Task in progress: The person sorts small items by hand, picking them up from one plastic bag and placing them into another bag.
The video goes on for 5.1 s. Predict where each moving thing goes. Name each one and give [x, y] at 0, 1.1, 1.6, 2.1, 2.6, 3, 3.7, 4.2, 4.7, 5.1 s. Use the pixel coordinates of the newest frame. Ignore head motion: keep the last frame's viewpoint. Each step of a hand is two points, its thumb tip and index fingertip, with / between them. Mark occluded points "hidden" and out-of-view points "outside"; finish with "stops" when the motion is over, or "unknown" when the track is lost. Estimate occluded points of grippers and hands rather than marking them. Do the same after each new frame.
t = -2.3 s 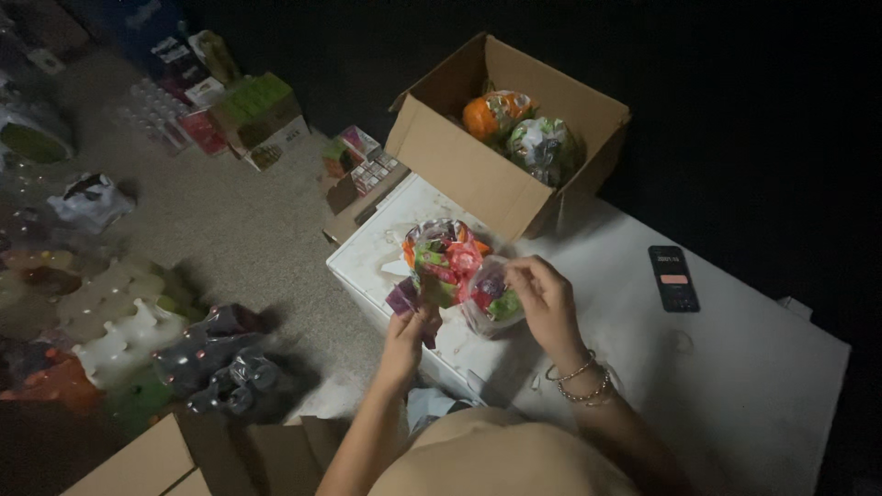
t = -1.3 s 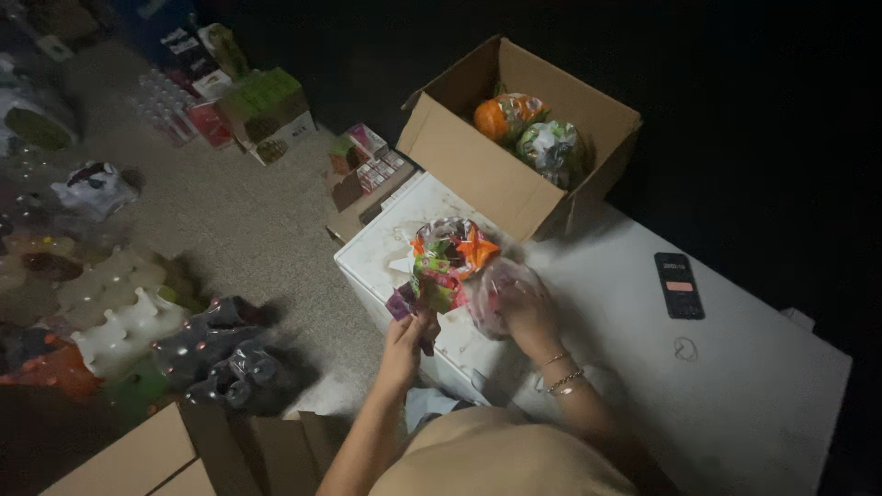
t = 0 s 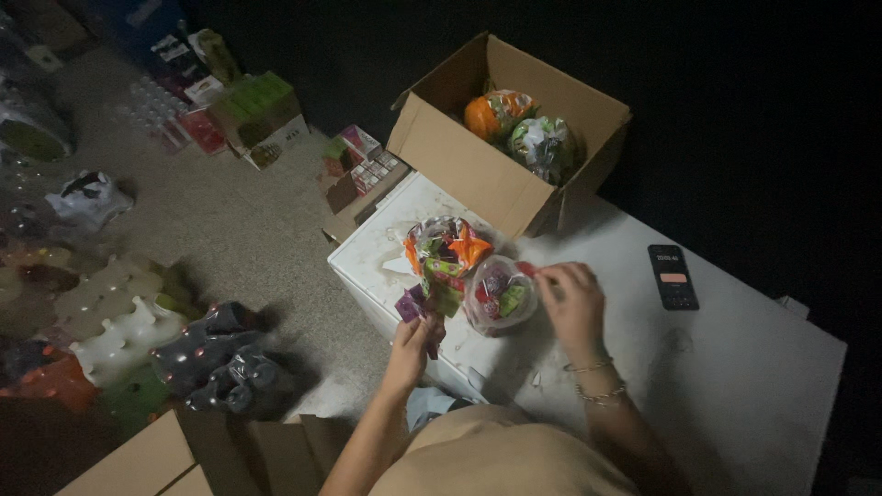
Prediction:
bunch of purple, green and red lollipops: [427, 303] [459, 317] [439, 308] [446, 310] [452, 316] [457, 320] [442, 311] [455, 315] [440, 310] [447, 317]
red lollipop: hidden hidden [471, 297] [480, 299] [492, 302] hidden hidden hidden hidden hidden
left hand: [432, 316]/[439, 334] [463, 328]/[466, 346] [441, 322]/[449, 339] [448, 323]/[451, 344] [455, 327]/[457, 346] [463, 330]/[464, 354] [446, 320]/[446, 345] [458, 325]/[458, 348] [451, 322]/[454, 345] [454, 331]/[453, 348]
right hand: [539, 275]/[543, 274] [494, 294]/[492, 293] [522, 276]/[523, 274] [508, 305]/[499, 290] [493, 300]/[491, 304] [490, 311]/[491, 308] [518, 307]/[503, 293] [484, 317]/[484, 309] [514, 295]/[507, 286] [504, 299]/[495, 284]

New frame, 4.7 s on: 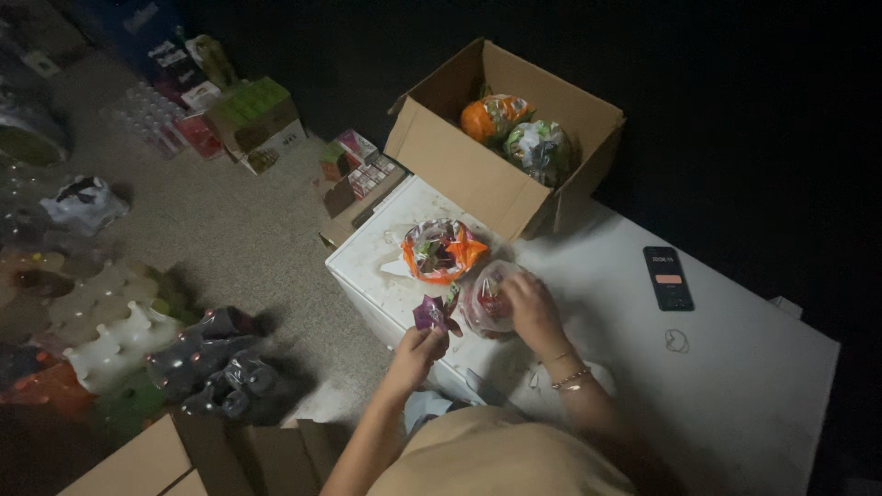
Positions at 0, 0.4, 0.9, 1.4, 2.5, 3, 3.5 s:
bunch of purple, green and red lollipops: [436, 311] [442, 319] [458, 333] [447, 334] [437, 330] [448, 330] [464, 283]
green lollipop: hidden hidden hidden [468, 324] [530, 275] hidden hidden
left hand: [446, 323]/[449, 346] [449, 332]/[449, 349] [468, 345]/[461, 369] [457, 347]/[448, 375] [451, 338]/[442, 362] [453, 341]/[451, 357] [469, 291]/[472, 290]
right hand: [509, 296]/[501, 287] [499, 300]/[490, 285] [485, 336]/[473, 317] [523, 290]/[521, 284] [530, 275]/[537, 264] [487, 278]/[487, 271] [524, 283]/[530, 282]

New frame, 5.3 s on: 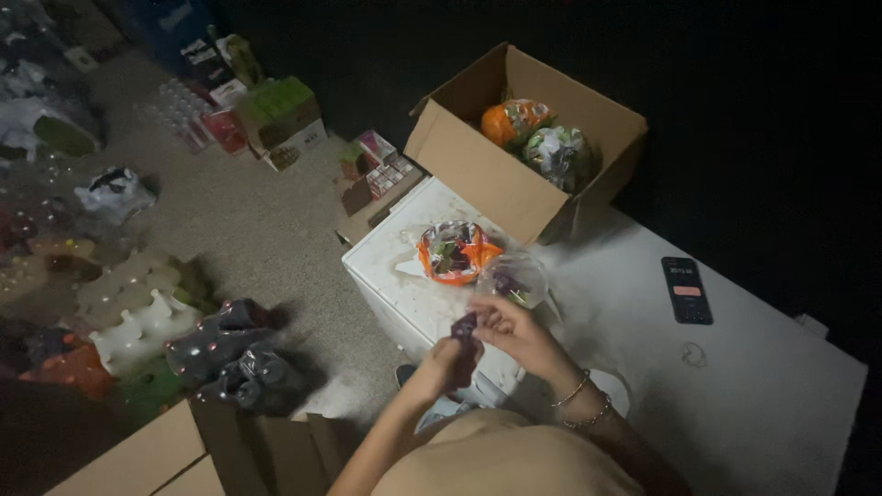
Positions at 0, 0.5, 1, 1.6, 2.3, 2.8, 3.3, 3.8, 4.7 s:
bunch of purple, green and red lollipops: [464, 328] [504, 282] hidden hidden hidden hidden hidden hidden hidden
left hand: [465, 342]/[473, 357] [465, 340]/[477, 345] [475, 290]/[470, 285] [497, 273]/[474, 282] unknown
right hand: [476, 330]/[470, 306] [518, 284]/[513, 268] [552, 288]/[552, 280] [540, 275]/[549, 282] [586, 307]/[590, 311] [534, 298]/[537, 300] [465, 246]/[462, 242] [473, 259]/[473, 256] [467, 250]/[474, 254]

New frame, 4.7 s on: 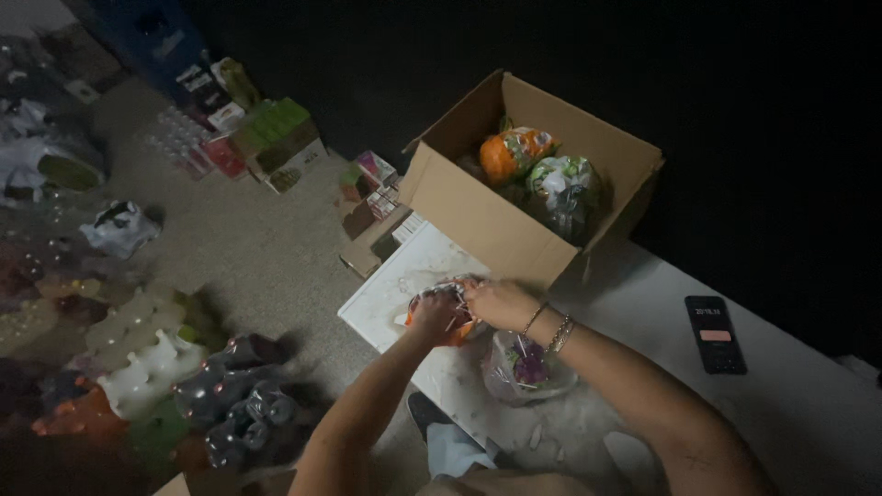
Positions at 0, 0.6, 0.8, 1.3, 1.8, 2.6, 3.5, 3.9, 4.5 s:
orange foil candy bag: [445, 310] [450, 296] [452, 309] [449, 310] [459, 310] [453, 327] stops
bunch of mostly red lollipops: hidden hidden hidden hidden hidden [489, 320] [465, 425] [423, 407] [442, 410]
red lollipop: hidden hidden hidden hidden hidden hidden [492, 443] [553, 369] hidden
left hand: [464, 324]/[451, 305] [468, 315]/[464, 294] [471, 314]/[461, 309] [471, 313]/[461, 308] [446, 303]/[446, 303] [497, 341]/[497, 327] [474, 444]/[485, 461] [433, 428]/[440, 439] [444, 438]/[449, 449]
right hand: [474, 310]/[482, 313] [494, 302]/[503, 308] [483, 301]/[487, 307] [474, 306]/[477, 307] [471, 299]/[481, 307] [496, 321]/[519, 291] [499, 453]/[497, 440] [558, 380]/[564, 376] [520, 368]/[523, 363]

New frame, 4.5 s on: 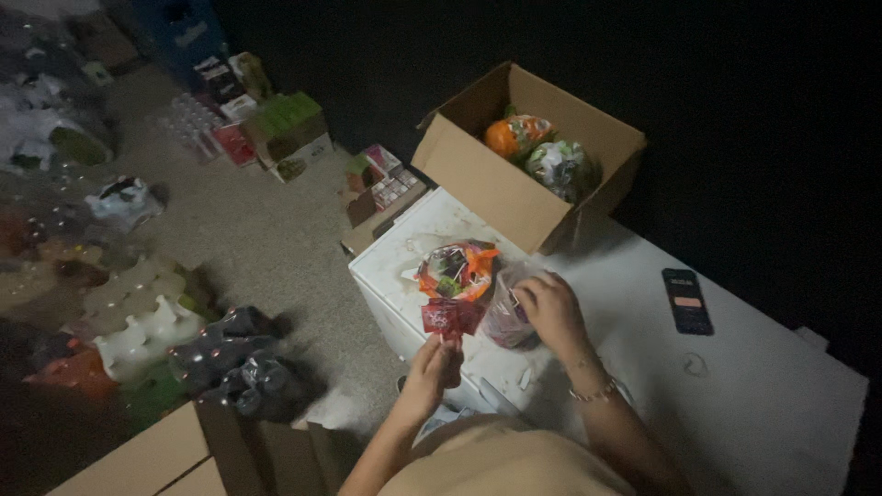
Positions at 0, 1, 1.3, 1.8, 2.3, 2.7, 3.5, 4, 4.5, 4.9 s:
bunch of mostly red lollipops: [449, 318] [444, 317] [442, 310] [468, 320] [434, 323] [448, 321] [465, 328] [430, 328] [437, 322] [455, 324]
red lollipop: hidden hidden hidden [486, 322] [543, 286] hidden hidden hidden hidden hidden
purple lollipop: hidden hidden hidden hidden hidden hidden [489, 332] [544, 277] hidden hidden
green lollipop: hidden hidden hidden hidden hidden hidden hidden hidden [453, 321] [473, 324]
left hand: [450, 341]/[453, 352] [446, 336]/[451, 346] [448, 333]/[441, 351] [464, 339]/[459, 353] [450, 338]/[461, 354] [460, 344]/[459, 350] [471, 347]/[477, 349] [450, 344]/[449, 338] [451, 344]/[447, 360] [468, 346]/[473, 348]
right hand: [517, 290]/[519, 289] [509, 291]/[515, 289] [511, 291]/[513, 299] [498, 327]/[493, 315] [551, 294]/[550, 289] [515, 313]/[513, 318] [497, 341]/[490, 319] [551, 282]/[549, 272] [519, 290]/[518, 292] [483, 326]/[481, 306]

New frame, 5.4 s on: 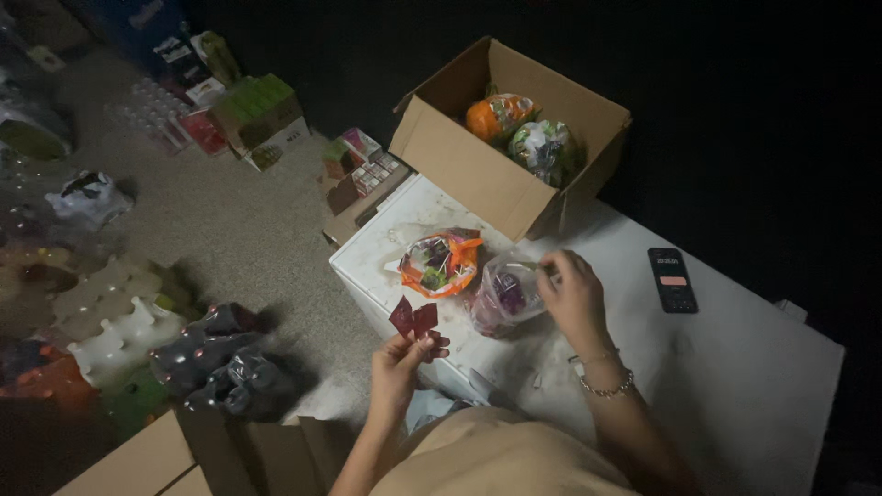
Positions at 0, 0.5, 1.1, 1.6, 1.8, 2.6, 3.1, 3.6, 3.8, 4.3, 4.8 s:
clear plastic bag: [507, 295] [507, 295] [507, 295] [507, 295] [507, 295] [528, 283] [517, 283] [511, 289] stops
red lollipop: [426, 318] [434, 320] [491, 318] hidden hidden hidden hidden hidden hidden hidden hidden
left hand: [432, 340]/[436, 336] [435, 341]/[441, 337] [445, 346]/[453, 341] [409, 334]/[420, 331] [422, 336]/[426, 332] [510, 306]/[512, 306] [482, 300]/[484, 297] [448, 264]/[450, 255] [463, 279]/[455, 277] [466, 293]/[479, 282] [465, 280]/[464, 278]
right hand: [542, 273]/[542, 267] [512, 306]/[510, 310] [503, 322]/[496, 312] [508, 296]/[510, 299] [508, 306]/[503, 305] [547, 292]/[548, 289] [559, 280]/[558, 272] [593, 286]/[590, 280] [584, 289]/[581, 282] [582, 292]/[576, 283] [585, 296]/[580, 286]

